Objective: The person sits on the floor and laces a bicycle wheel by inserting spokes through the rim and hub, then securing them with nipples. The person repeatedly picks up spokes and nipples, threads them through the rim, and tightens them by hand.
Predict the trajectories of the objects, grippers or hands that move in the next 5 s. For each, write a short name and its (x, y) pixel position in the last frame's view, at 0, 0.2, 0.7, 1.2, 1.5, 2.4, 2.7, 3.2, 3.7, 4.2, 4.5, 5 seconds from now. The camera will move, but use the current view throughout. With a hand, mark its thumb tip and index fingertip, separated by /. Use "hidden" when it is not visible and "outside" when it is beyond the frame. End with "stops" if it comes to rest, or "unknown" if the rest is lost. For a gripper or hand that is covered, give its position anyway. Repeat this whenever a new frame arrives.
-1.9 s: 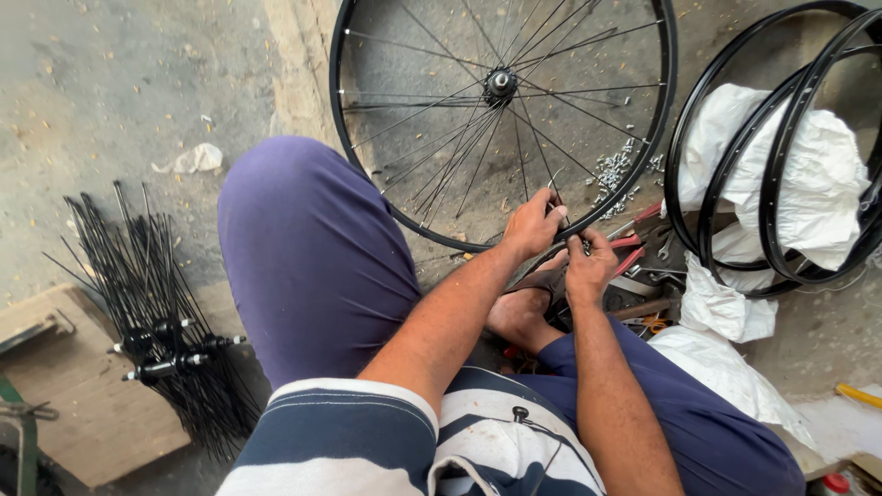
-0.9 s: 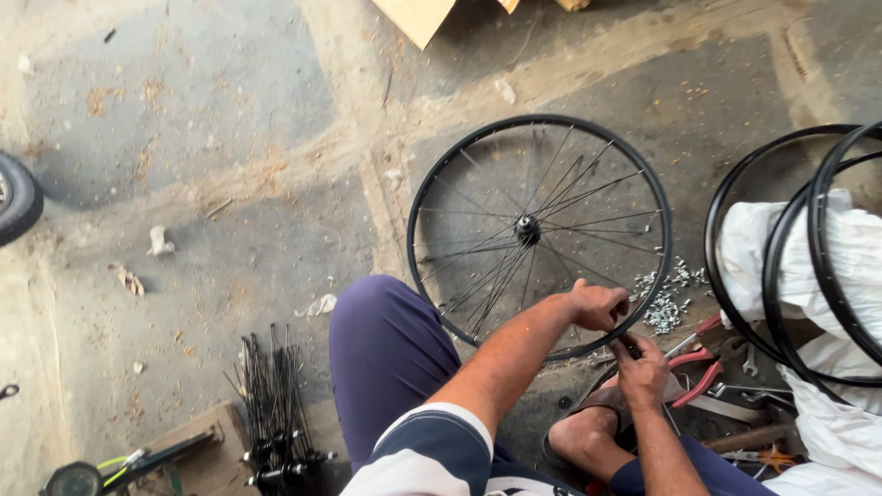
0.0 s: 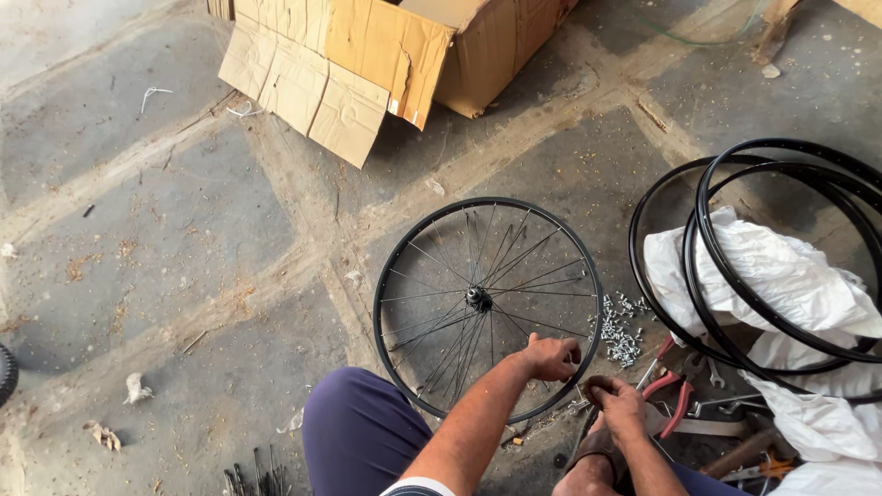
black spoked bicycle wheel: (482, 302) (481, 301) (481, 303) (485, 307) (487, 304) (486, 300) (487, 301) (484, 304) (486, 303) (491, 307) (500, 305) (505, 302)
left hand: (572, 374)/(576, 360) (572, 375)/(575, 359) (570, 378)/(575, 363) (583, 389)/(584, 371) (579, 388)/(583, 375) (487, 340)/(450, 324) (483, 340)/(457, 331) (487, 370)/(484, 346) (538, 401)/(530, 397) (580, 391)/(574, 390) (591, 384)/(585, 383) (590, 378)/(587, 379)
right hand: (588, 380)/(583, 371) (587, 379)/(586, 373) (576, 383)/(573, 377) (592, 386)/(586, 381) (591, 374)/(588, 378) (549, 407)/(549, 409) (554, 402)/(555, 404) (562, 394)/(565, 395) (573, 385)/(574, 388) (615, 409)/(614, 403) (620, 412)/(618, 409) (618, 405)/(616, 396)

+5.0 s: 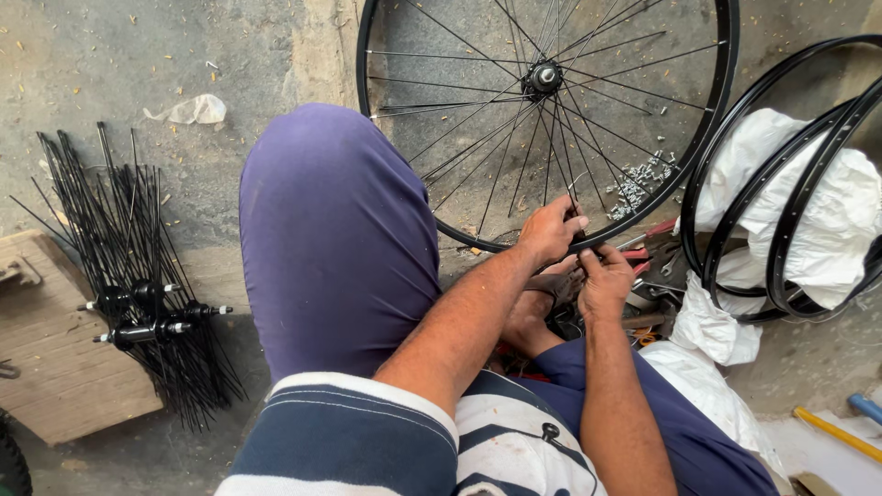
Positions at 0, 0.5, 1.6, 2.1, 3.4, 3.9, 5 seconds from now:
black spoked bicycle wheel: (543, 79) (542, 77) (543, 78) (542, 78) (534, 56) (534, 56) (531, 64)
left hand: (585, 221)/(576, 217) (584, 221)/(577, 217) (585, 219)/(576, 217) (587, 218)/(578, 217) (560, 197)/(553, 192) (558, 197)/(547, 192) (568, 205)/(564, 194)
right hand: (585, 251)/(588, 242) (585, 249)/(591, 241) (585, 249)/(590, 241) (585, 246)/(591, 239) (559, 209)/(566, 198) (566, 211)/(566, 197) (564, 225)/(564, 213)

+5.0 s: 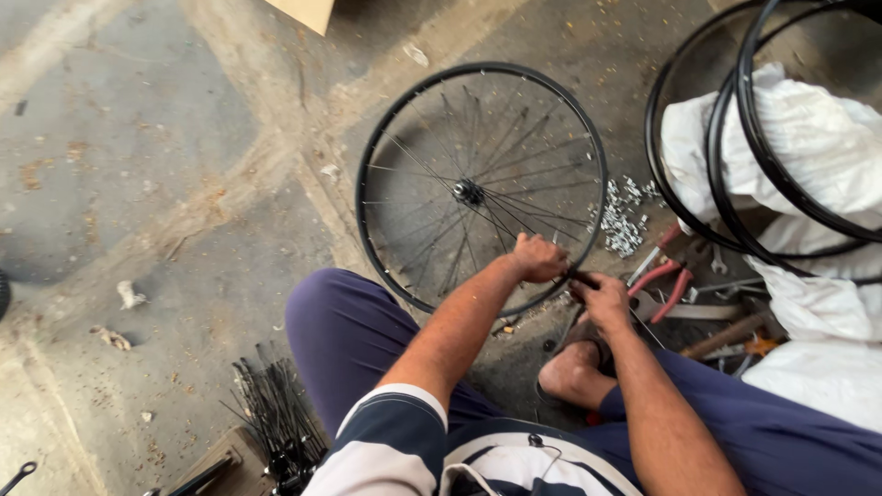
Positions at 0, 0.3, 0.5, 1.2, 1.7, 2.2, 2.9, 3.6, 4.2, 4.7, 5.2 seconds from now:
black spoked bicycle wheel: (474, 192) (474, 190) (473, 191) (474, 191) (482, 193) (489, 189) (492, 189) (496, 187) (496, 187) (484, 186) (481, 184)
left hand: (568, 264)/(567, 257) (568, 267)/(566, 261) (569, 262)/(566, 260) (549, 247)/(537, 248) (563, 280)/(557, 274) (579, 273)/(573, 265) (580, 272)/(573, 264) (582, 272)/(575, 264) (584, 271)/(578, 264) (572, 259)/(568, 247) (583, 263)/(582, 248)
right hand: (571, 281)/(568, 272) (570, 280)/(568, 272) (570, 281)/(568, 273) (571, 282)/(568, 276) (591, 286)/(591, 280) (596, 288)/(599, 280) (602, 290)/(603, 282) (606, 289)/(608, 281) (604, 286)/(606, 279) (592, 280)/(598, 271) (580, 270)/(587, 259)

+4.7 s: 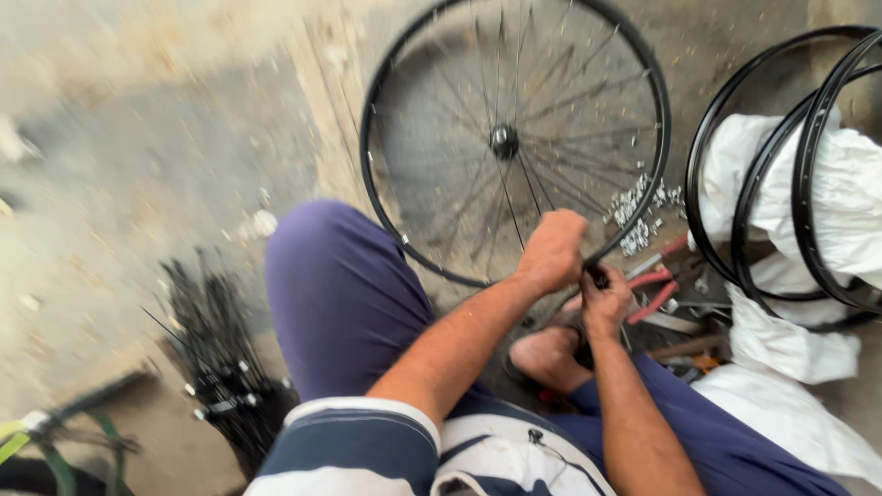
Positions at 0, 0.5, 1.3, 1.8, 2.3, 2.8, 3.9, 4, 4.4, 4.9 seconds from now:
black spoked bicycle wheel: (507, 141) (503, 137) (497, 134) (492, 139) (492, 139) (492, 141) (501, 142) (503, 140) (542, 110) (600, 159)
left hand: (577, 249)/(578, 236) (582, 254)/(584, 238) (572, 242)/(575, 226) (558, 248)/(565, 233) (549, 251)/(559, 238) (553, 252)/(564, 240) (576, 259)/(574, 248) (577, 264)/(574, 250) (612, 169)/(617, 140) (636, 68)/(598, 39)
right hand: (584, 272)/(592, 265) (574, 259)/(583, 250) (566, 253)/(577, 241) (573, 257)/(583, 245) (570, 261)/(578, 249) (573, 264)/(582, 252) (529, 305)/(534, 269) (561, 300)/(564, 262) (814, 329)/(824, 319) (753, 300)/(761, 289)

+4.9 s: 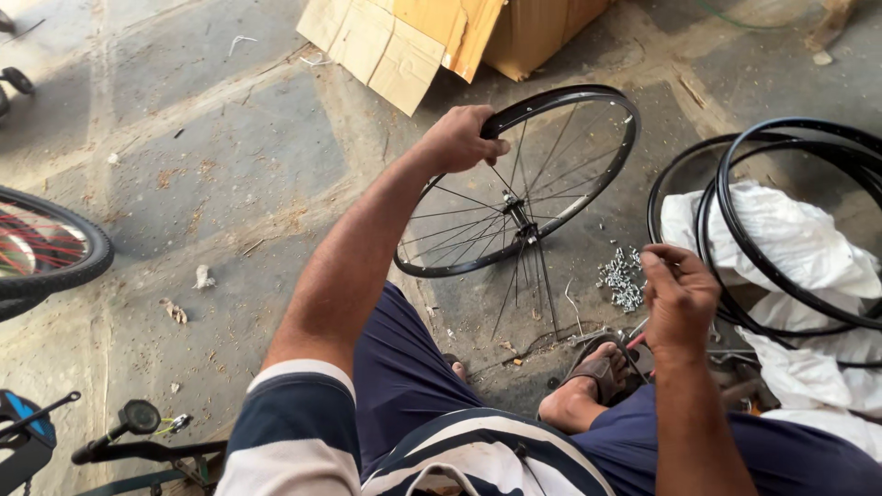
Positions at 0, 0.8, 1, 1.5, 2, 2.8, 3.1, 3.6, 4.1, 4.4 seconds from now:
black spoked bicycle wheel: (515, 193) (532, 203) (528, 203) (523, 201) (524, 201) (516, 201) (524, 191) (494, 211) (493, 234) (491, 242)
left hand: (509, 144)/(493, 140) (568, 166)/(536, 162) (554, 160)/(523, 157) (547, 148)/(521, 149) (552, 139)/(522, 151) (510, 238)/(507, 206) (510, 225)/(518, 203) (488, 212)/(499, 213) (495, 231)/(495, 230) (490, 232)/(498, 228)
right hand: (645, 259)/(648, 252) (554, 223)/(558, 227) (567, 229)/(569, 236) (525, 219)/(522, 217) (544, 257)/(551, 227) (512, 245)/(513, 244) (518, 241)/(522, 248) (553, 256)/(564, 260) (531, 296)/(535, 299) (512, 314)/(519, 309)

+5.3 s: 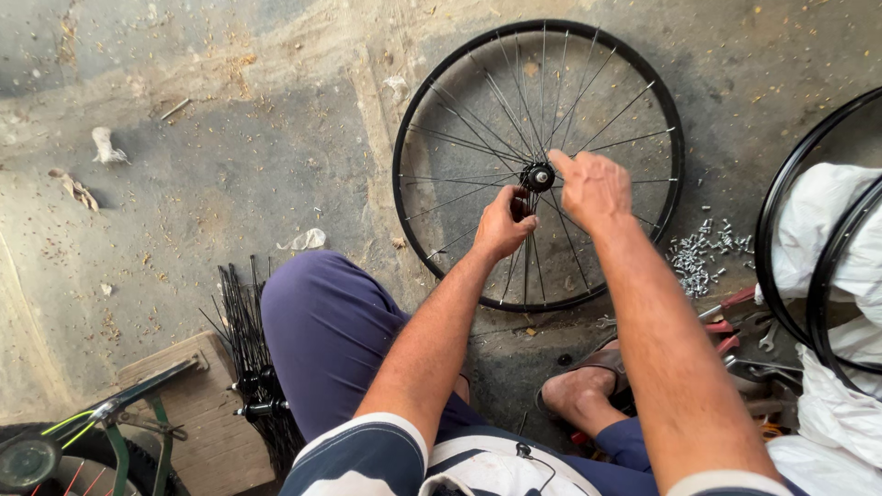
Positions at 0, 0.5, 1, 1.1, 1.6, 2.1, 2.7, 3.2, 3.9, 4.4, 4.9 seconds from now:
black spoked bicycle wheel: (537, 171) (538, 172) (539, 173) (538, 172) (538, 173) (536, 173) (537, 175) (538, 176) (534, 173) (531, 174) (528, 199)
left hand: (534, 220)/(522, 194) (521, 217)/(517, 199) (525, 213)/(520, 204) (528, 212)/(526, 203) (533, 211)/(526, 218) (514, 212)/(501, 195) (570, 257)/(561, 255) (568, 263)/(554, 260) (570, 278)/(552, 264) (578, 297)/(564, 286) (588, 306)/(573, 294)
right hand: (570, 172)/(563, 163) (535, 217)/(545, 233) (530, 221)/(532, 221) (527, 222)/(533, 224) (565, 224)/(579, 214) (542, 260)/(541, 272) (580, 323)/(583, 319) (609, 289)/(614, 301) (610, 287)/(613, 298) (612, 288)/(609, 304) (638, 342)/(634, 333)

